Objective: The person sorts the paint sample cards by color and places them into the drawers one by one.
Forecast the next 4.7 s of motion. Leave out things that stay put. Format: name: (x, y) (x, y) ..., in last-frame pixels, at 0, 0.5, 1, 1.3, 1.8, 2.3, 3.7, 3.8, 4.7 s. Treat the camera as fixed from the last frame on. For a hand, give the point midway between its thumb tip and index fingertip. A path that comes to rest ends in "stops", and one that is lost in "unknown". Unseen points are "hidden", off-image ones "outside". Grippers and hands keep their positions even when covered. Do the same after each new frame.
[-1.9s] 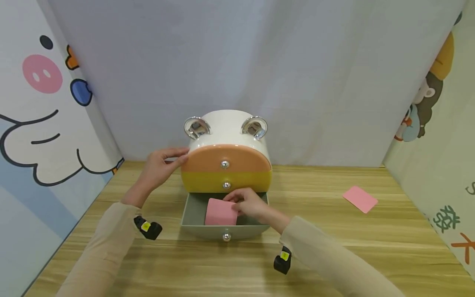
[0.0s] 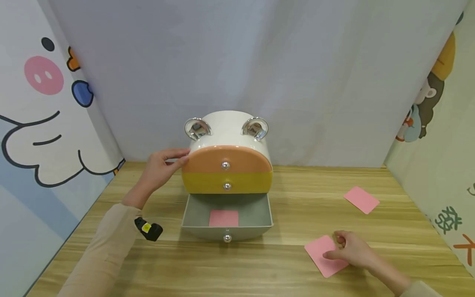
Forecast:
pink paint sample card: (326, 256) (323, 256) (322, 261) (322, 257) (311, 223) (274, 205) (234, 216) stops
right hand: (321, 238) (319, 247) (317, 244) (316, 235) (306, 202) (270, 186) (232, 200) (233, 200) (316, 179)

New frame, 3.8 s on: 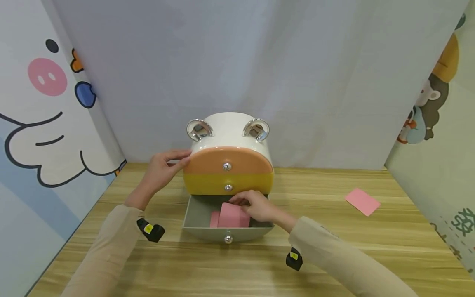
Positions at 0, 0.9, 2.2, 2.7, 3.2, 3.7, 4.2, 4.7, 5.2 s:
pink paint sample card: (363, 201) hidden (360, 200) (357, 201) (355, 202) (339, 196) (288, 203) (256, 209) (252, 210)
right hand: (234, 201) (316, 180) (353, 202) (352, 201) (353, 199) (339, 189) (289, 193) (262, 199) (258, 198)

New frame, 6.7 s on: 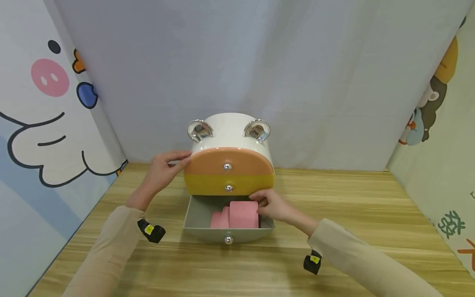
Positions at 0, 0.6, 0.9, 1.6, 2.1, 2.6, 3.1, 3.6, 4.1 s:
gray-green drawer with silver knob: (229, 224) (229, 224) (229, 224) (229, 224) (228, 223) (229, 214) (229, 205) stops
right hand: (250, 202) (256, 204) (242, 228) (230, 236) (228, 235) (230, 221) (231, 207) (231, 202) (231, 202)

